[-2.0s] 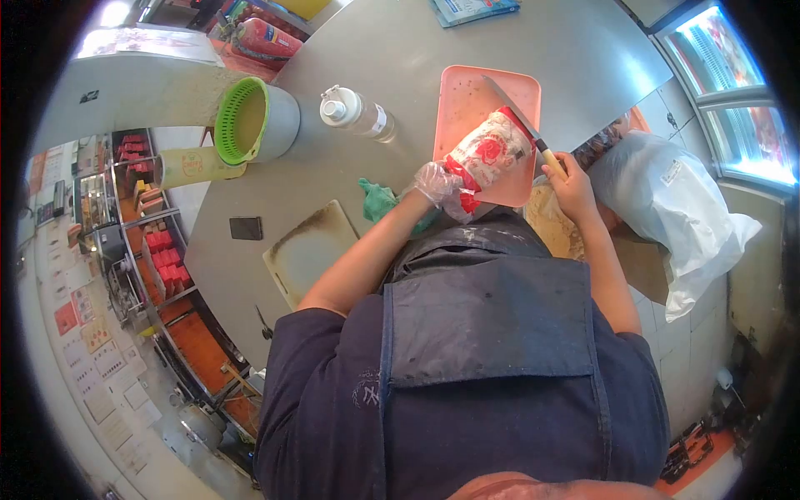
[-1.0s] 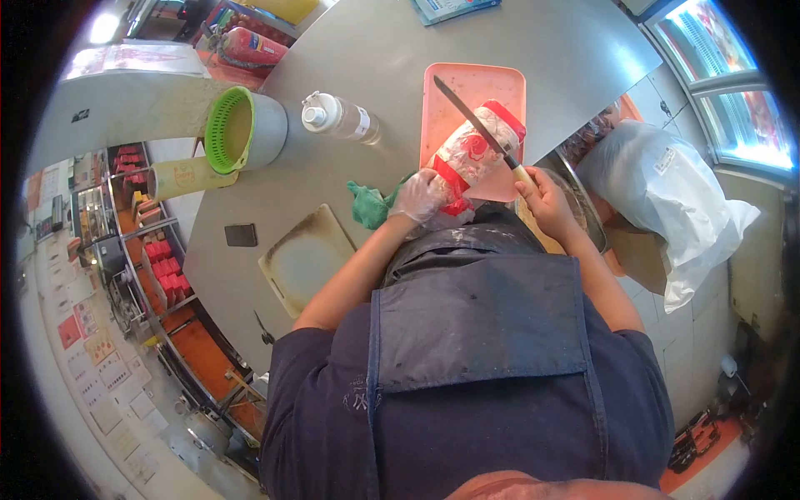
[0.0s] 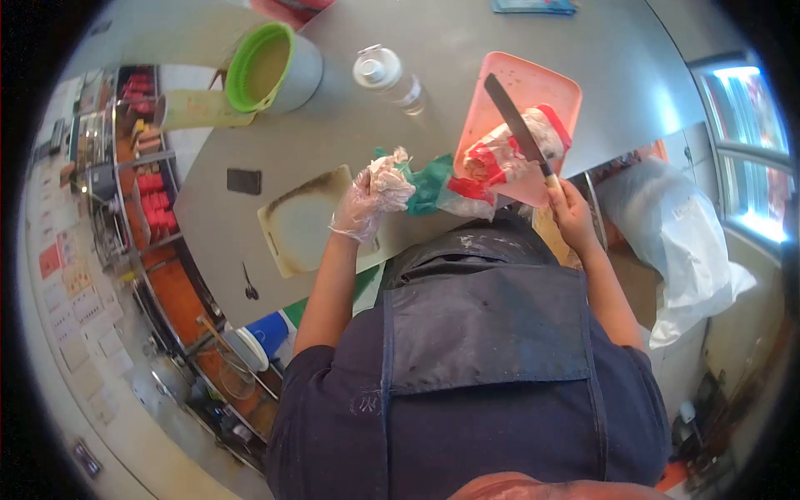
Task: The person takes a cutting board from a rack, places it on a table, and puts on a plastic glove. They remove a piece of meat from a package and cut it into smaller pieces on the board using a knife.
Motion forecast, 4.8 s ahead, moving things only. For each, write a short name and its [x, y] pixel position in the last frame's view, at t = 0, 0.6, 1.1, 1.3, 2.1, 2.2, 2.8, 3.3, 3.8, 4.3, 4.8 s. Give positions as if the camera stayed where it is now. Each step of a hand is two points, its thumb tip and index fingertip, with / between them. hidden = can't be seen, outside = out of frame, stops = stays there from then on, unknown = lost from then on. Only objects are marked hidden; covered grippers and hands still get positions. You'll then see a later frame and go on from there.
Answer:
long kitchen knife with pale handle: [528, 141] [423, 186] [391, 232] [375, 251] [349, 236] [347, 236] [365, 229] [364, 223] [362, 234] [352, 231] [339, 221]
large clump of pale raw meat: [390, 182] [304, 217] [300, 225] stops
small piece of pale raw meat: hidden [353, 191] [339, 209] [333, 218] [329, 227] [328, 226] [334, 218] [338, 212] [333, 217] [339, 215] hidden
left hand: [391, 185]/[395, 166] [312, 227]/[304, 220] [358, 188]/[357, 187] [334, 218]/[336, 221] [323, 221]/[330, 213] [320, 221]/[328, 213] [333, 222]/[331, 220] [332, 224]/[329, 229] [330, 220]/[325, 219] [334, 224]/[334, 219] [333, 223]/[334, 221]
right hand: [552, 190]/[546, 184] [461, 229]/[461, 215] [410, 285]/[415, 271] [393, 294]/[397, 283] [372, 276]/[375, 273] [370, 277]/[374, 274] [386, 273]/[389, 269] [389, 263]/[394, 251] [389, 267]/[397, 255] [371, 259]/[381, 254] [357, 254]/[367, 250]

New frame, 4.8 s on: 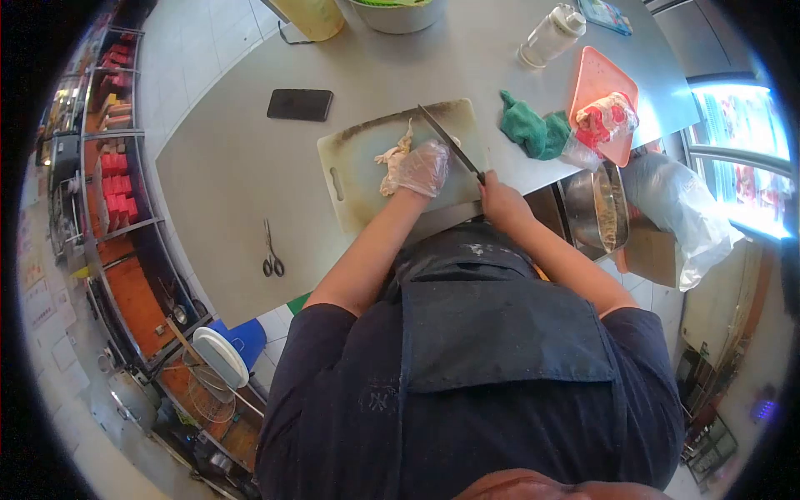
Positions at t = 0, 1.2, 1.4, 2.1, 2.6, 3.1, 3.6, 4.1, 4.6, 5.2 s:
long kitchen knife with pale handle: [461, 154] [477, 179] [467, 174] [453, 165] [459, 170] [497, 209] [457, 165] [482, 178] [450, 170] [439, 179]
large clump of pale raw meat: [394, 161] [394, 161] [394, 161] [394, 161] [394, 161] [394, 161] [394, 161] [400, 150] [377, 172] [396, 169]
small piece of pale raw meat: hidden [442, 161] [441, 162] [441, 150] [443, 150] [448, 167] [450, 171] [459, 164] [468, 157] [468, 157]
left hand: [448, 157]/[444, 157] [434, 170]/[430, 169] [430, 169]/[429, 169] [432, 166]/[430, 163] [434, 162]/[432, 162] [433, 165]/[428, 160] [443, 186]/[444, 181] [415, 157]/[406, 154] [381, 175]/[371, 162] [401, 159]/[397, 161]
right hand: [483, 192]/[492, 188] [500, 212]/[507, 208] [491, 207]/[499, 203] [477, 198]/[486, 196] [488, 206]/[496, 201] [521, 241]/[529, 236] [483, 200]/[490, 196] [504, 213]/[512, 208] [479, 202]/[487, 199] [469, 209]/[478, 205]

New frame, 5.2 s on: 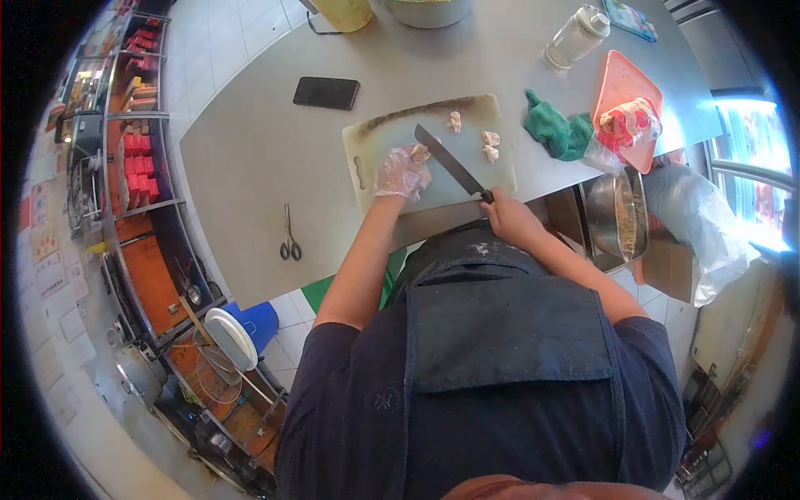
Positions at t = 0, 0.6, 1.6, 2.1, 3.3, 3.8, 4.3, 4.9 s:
long kitchen knife with pale handle: [461, 172] [468, 160] [475, 190] [493, 173] [507, 160] [500, 165] [484, 175] [464, 177]
large clump of pale raw meat: [419, 161] [399, 169] [414, 166] [429, 165] [377, 127] [401, 147] stops
strip of pale raw meat: hidden hidden hidden hidden [403, 189] [406, 197] [450, 170] [454, 164]
left hand: [424, 151]/[420, 152] [411, 175]/[393, 172] [404, 159]/[394, 163] [431, 180]/[421, 172] [388, 138]/[385, 125] [413, 196]/[397, 192] [451, 168]/[436, 172] [448, 172]/[442, 171]
right hand: [489, 204]/[499, 201] [496, 199]/[504, 194] [501, 220]/[509, 215] [516, 210]/[524, 208] [526, 201]/[529, 198] [522, 205]/[527, 203] [508, 212]/[514, 203] [494, 214]/[501, 209]

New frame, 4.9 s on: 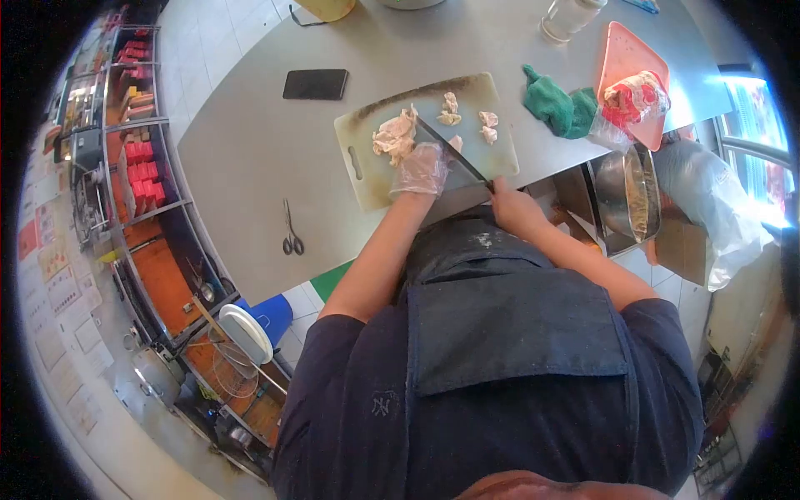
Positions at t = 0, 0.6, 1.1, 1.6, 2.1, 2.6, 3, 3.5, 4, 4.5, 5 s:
long kitchen knife with pale handle: [462, 160] [508, 193] [486, 170] [497, 145] [511, 195] [508, 158] [486, 153] [472, 158] [506, 182] [494, 168] [494, 151]
large clump of pale raw meat: [395, 136] [395, 136] [395, 136] [395, 136] [395, 136] [395, 136] [395, 136] [395, 136] [395, 136] [398, 131] [371, 145]
strip of pale raw meat: [451, 147] [453, 149] [443, 156] [445, 160] [439, 158] [450, 151] [450, 145] [456, 138] stops
left hand: [446, 156]/[439, 155] [443, 147]/[439, 150] [445, 153]/[431, 162] [433, 175]/[422, 176] [433, 156]/[420, 162] [452, 159]/[441, 161] [437, 146]/[428, 145] [444, 150]/[441, 148] [444, 146]/[439, 147] [404, 123]/[385, 115] [360, 148]/[361, 148]
right hand: [496, 198]/[503, 192] [536, 225]/[545, 220] [514, 205]/[521, 199] [521, 186]/[529, 182] [541, 226]/[549, 218] [535, 196]/[543, 194] [518, 191]/[526, 185] [508, 193]/[515, 188] [534, 215]/[541, 208] [524, 200]/[532, 193] [523, 190]/[530, 184]

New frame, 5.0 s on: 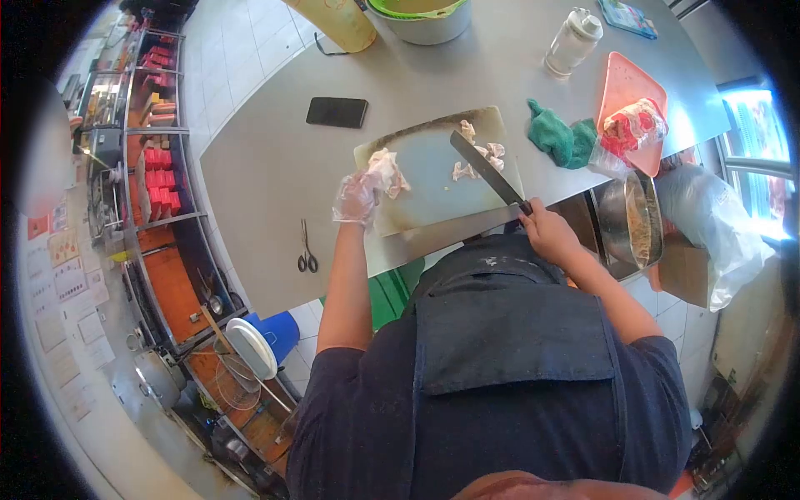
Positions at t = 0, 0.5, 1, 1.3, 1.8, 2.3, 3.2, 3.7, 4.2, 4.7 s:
long kitchen knife with pale handle: [499, 181] [494, 174] [487, 198] [454, 185] [495, 195] [487, 185] [497, 188] [480, 195] [472, 193] [503, 212]
large clump of pale raw meat: [386, 172] [439, 171] [432, 171] [393, 163] stops
small chunk of pale raw meat: hidden [405, 173] [393, 185] [408, 184] [442, 178] [425, 185] [445, 182] [447, 186] stops
left hand: [376, 175]/[377, 175] [401, 193]/[397, 188] [395, 185]/[393, 184] [405, 189]/[403, 182] [429, 183]/[424, 177] [423, 188]/[412, 196] [450, 177]/[446, 180] [446, 182]/[435, 183] [444, 177]/[438, 176] [444, 179]/[435, 177]
right hand: [525, 217]/[532, 212] [517, 215]/[525, 213] [510, 224]/[519, 219] [481, 209]/[490, 205] [517, 225]/[525, 222] [512, 217]/[521, 214] [520, 222]/[529, 218] [506, 227]/[514, 220] [507, 228]/[509, 222] [533, 242]/[539, 235]

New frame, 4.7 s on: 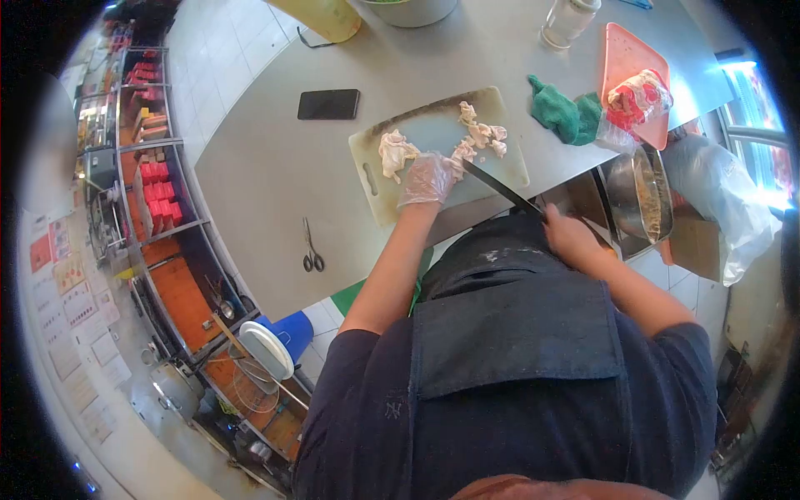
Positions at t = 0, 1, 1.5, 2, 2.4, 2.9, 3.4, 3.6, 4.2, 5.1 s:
long kitchen knife with pale handle: [511, 195] [500, 157] [473, 168] [461, 173] [460, 171] [475, 178] [487, 184] [491, 187] [504, 195] [484, 160]
small chunk of pale raw meat: [456, 167] [442, 164] [439, 153] [446, 159] [447, 160] [445, 163] [447, 167] [450, 170] [448, 166] [445, 140]
left hand: [447, 164]/[438, 163] [435, 161]/[430, 161] [432, 157]/[427, 152] [442, 160]/[431, 166] [429, 167]/[424, 166] [430, 157]/[424, 151] [445, 166]/[441, 169] [452, 170]/[446, 172] [445, 173]/[435, 175] [445, 148]/[443, 146]
right hand: [545, 225]/[550, 217] [527, 193]/[534, 188] [501, 204]/[506, 193] [490, 206]/[498, 199] [492, 207]/[499, 199] [508, 204]/[511, 193] [519, 213]/[525, 203] [522, 215]/[528, 204] [538, 225]/[545, 214] [516, 191]/[521, 183]

